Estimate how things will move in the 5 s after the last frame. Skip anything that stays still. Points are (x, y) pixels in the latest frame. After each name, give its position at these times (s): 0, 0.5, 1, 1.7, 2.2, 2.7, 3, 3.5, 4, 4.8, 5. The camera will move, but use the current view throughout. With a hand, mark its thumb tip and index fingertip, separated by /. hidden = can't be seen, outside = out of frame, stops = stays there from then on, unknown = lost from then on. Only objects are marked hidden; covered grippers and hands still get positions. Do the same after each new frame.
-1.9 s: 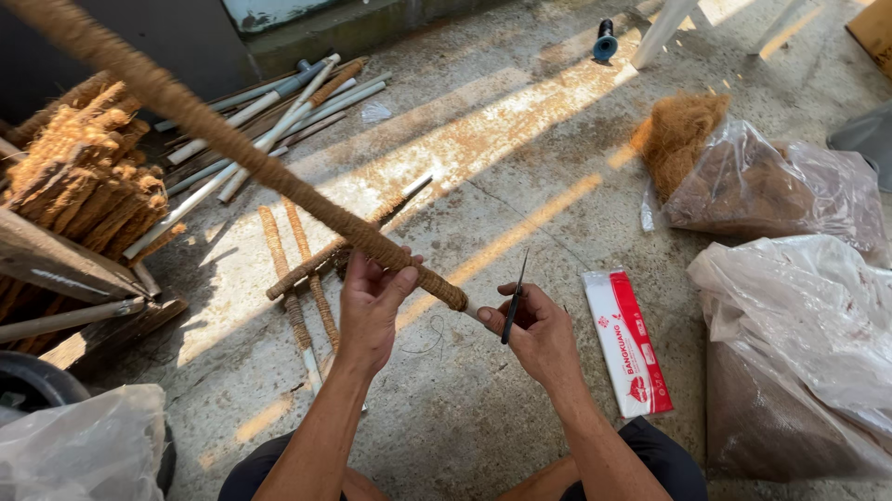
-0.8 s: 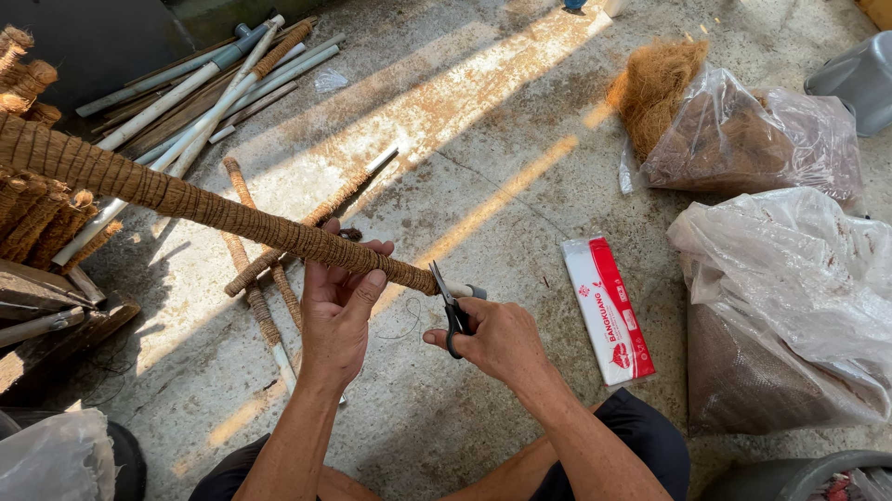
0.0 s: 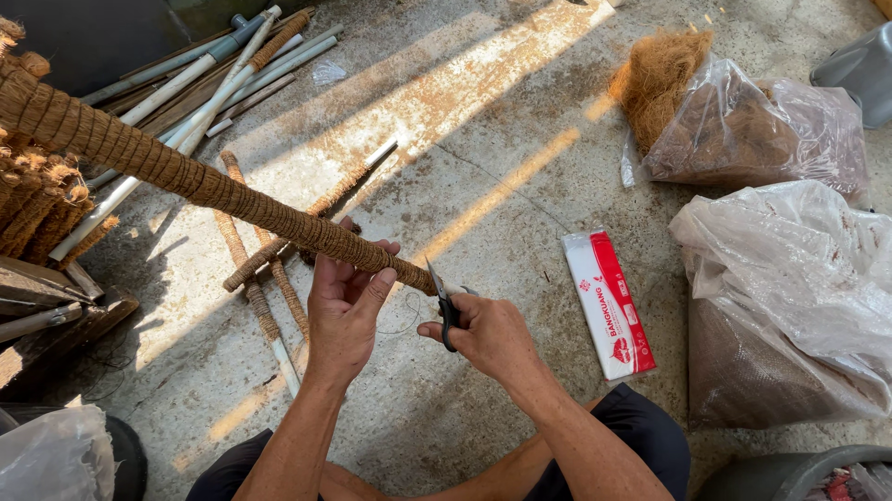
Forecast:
long coir-wrapped pole with grey end cap: (237, 199) (242, 187) (253, 170) (261, 184) (266, 176) (266, 194) (265, 195) (259, 230) (259, 218) (270, 189) (273, 187)
black-handled scissors: (445, 302) (440, 309) (435, 314) (429, 318) (430, 316) (429, 313) stops
left hand: (391, 275)/(354, 221) (397, 281)/(364, 226) (396, 284)/(370, 226) (392, 285)/(376, 232) (394, 284)/(373, 234) (396, 283)/(378, 238) (401, 284)/(376, 238) (402, 276)/(378, 240) (399, 274)/(370, 235) (391, 275)/(369, 231) (400, 276)/(379, 237)
right hand: (422, 334)/(451, 337) (414, 346)/(449, 347) (412, 349)/(448, 352) (407, 357)/(441, 352) (405, 351)/(442, 354) (403, 349)/(438, 350) (406, 345)/(440, 348) (404, 335)/(442, 341) (406, 335)/(443, 341) (403, 340)/(441, 346) (399, 343)/(439, 347)

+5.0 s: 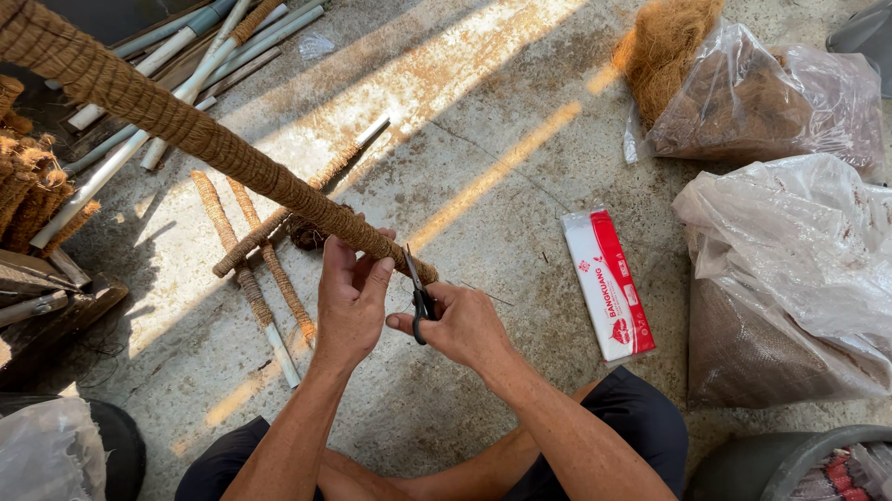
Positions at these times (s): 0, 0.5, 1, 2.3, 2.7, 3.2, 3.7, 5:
long coir-wrapped pole with grey end cap: (251, 168) (251, 173) (240, 214) (242, 204) (243, 198) (245, 196) (237, 212) (206, 246)
left hand: (390, 261)/(368, 220) (383, 262)/(360, 214) (382, 256)/(339, 209) (383, 262)/(354, 217) (377, 259)/(349, 214) (376, 258)/(348, 215) (353, 250)/(323, 211) (317, 235)/(259, 227)

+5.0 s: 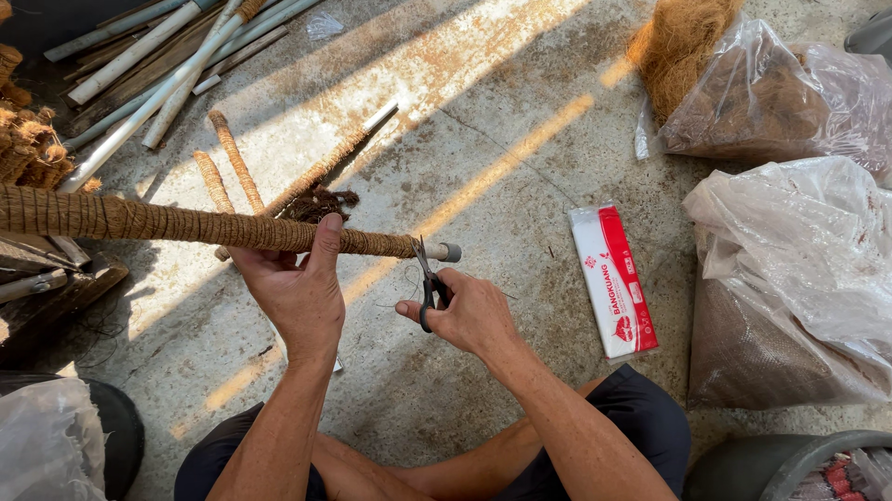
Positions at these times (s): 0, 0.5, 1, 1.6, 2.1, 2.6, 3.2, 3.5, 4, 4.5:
long coir-wrapped pole with grey end cap: (216, 230) (218, 232) (218, 233) (216, 231) (217, 233) (221, 230) (230, 212) (233, 211) (235, 210) (235, 188)
left hand: (329, 221)/(270, 211) (334, 225)/(280, 217) (335, 225)/(280, 216) (330, 222)/(275, 216) (332, 224)/(278, 218) (340, 227)/(284, 216) (355, 229)/(309, 214) (364, 231)/(318, 210) (364, 232)/(311, 195) (364, 237)/(318, 195)

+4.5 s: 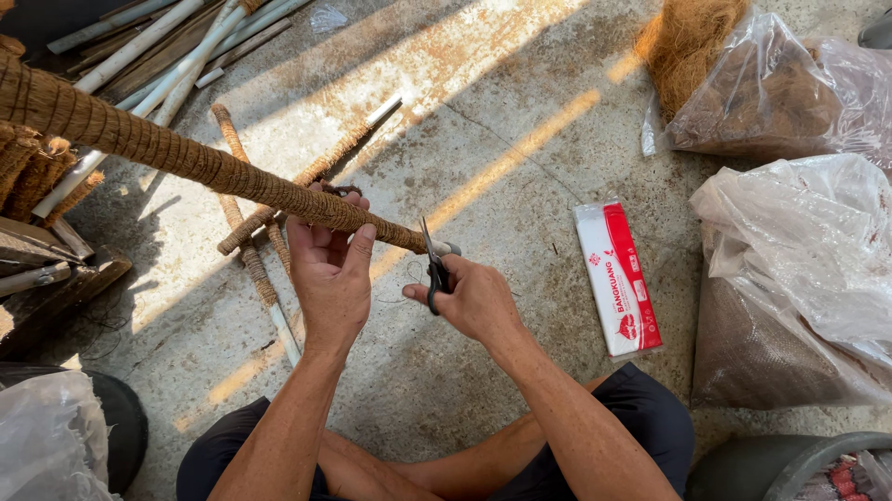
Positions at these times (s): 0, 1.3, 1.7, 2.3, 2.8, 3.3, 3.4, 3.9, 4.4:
long coir-wrapped pole with grey end cap: (240, 178) (414, 87) (371, 107) (433, 223) stops
black-handled scissors: (433, 266) (451, 250) (479, 254) (469, 234) (479, 228) (480, 229) (476, 231) (482, 224) (475, 228)
left hand: (369, 230)/(323, 187) (441, 260)/(433, 232) (412, 242)/(401, 215) (423, 262)/(434, 239) (427, 266)/(425, 238) (427, 276)/(422, 230) (423, 279)/(414, 228) (424, 282)/(413, 228) (424, 286)/(416, 226)
right hand: (405, 299)/(445, 304) (433, 258)/(438, 236) (442, 277)/(465, 236) (450, 270)/(478, 230) (461, 254)/(489, 253) (461, 254)/(490, 251) (452, 264)/(485, 243) (463, 248)/(493, 248) (454, 257)/(489, 244)

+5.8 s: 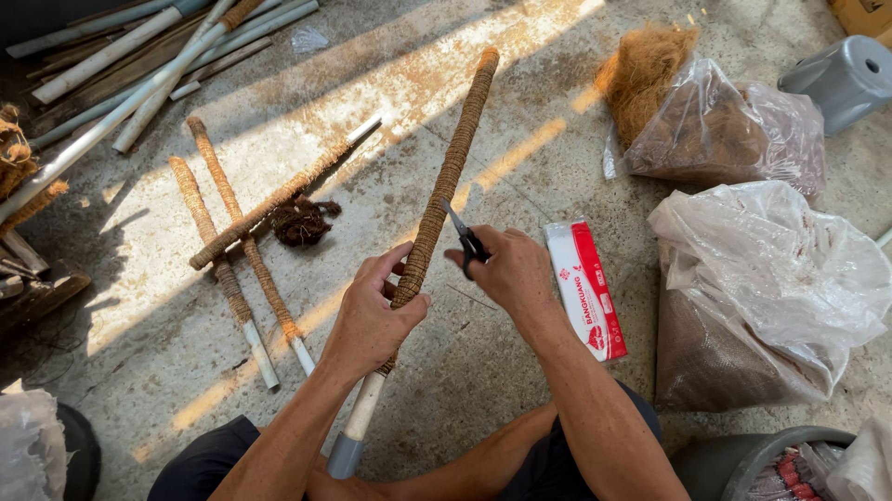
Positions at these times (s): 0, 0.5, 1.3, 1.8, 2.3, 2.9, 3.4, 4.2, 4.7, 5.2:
long coir-wrapped pole with grey end cap: (429, 230) (425, 193) (319, 110) (241, 185) (248, 231) (246, 234) (249, 234) hidden hidden hidden
black-handled scissors: (464, 235) (467, 247) (436, 281) (431, 286) (425, 274) (423, 277) (426, 274) (420, 251) (418, 243) (416, 236)
left hand: (428, 303)/(409, 250) (422, 282)/(400, 235) (385, 242)/(376, 220) (397, 252)/(386, 231) (401, 260)/(384, 241) stops
right hand: (449, 259)/(474, 248) (439, 265)/(457, 249) (414, 306)/(417, 272) (399, 320)/(434, 309) (405, 299)/(441, 304) (399, 313)/(438, 309) (404, 301)/(441, 309) (429, 293)/(444, 287) unknown

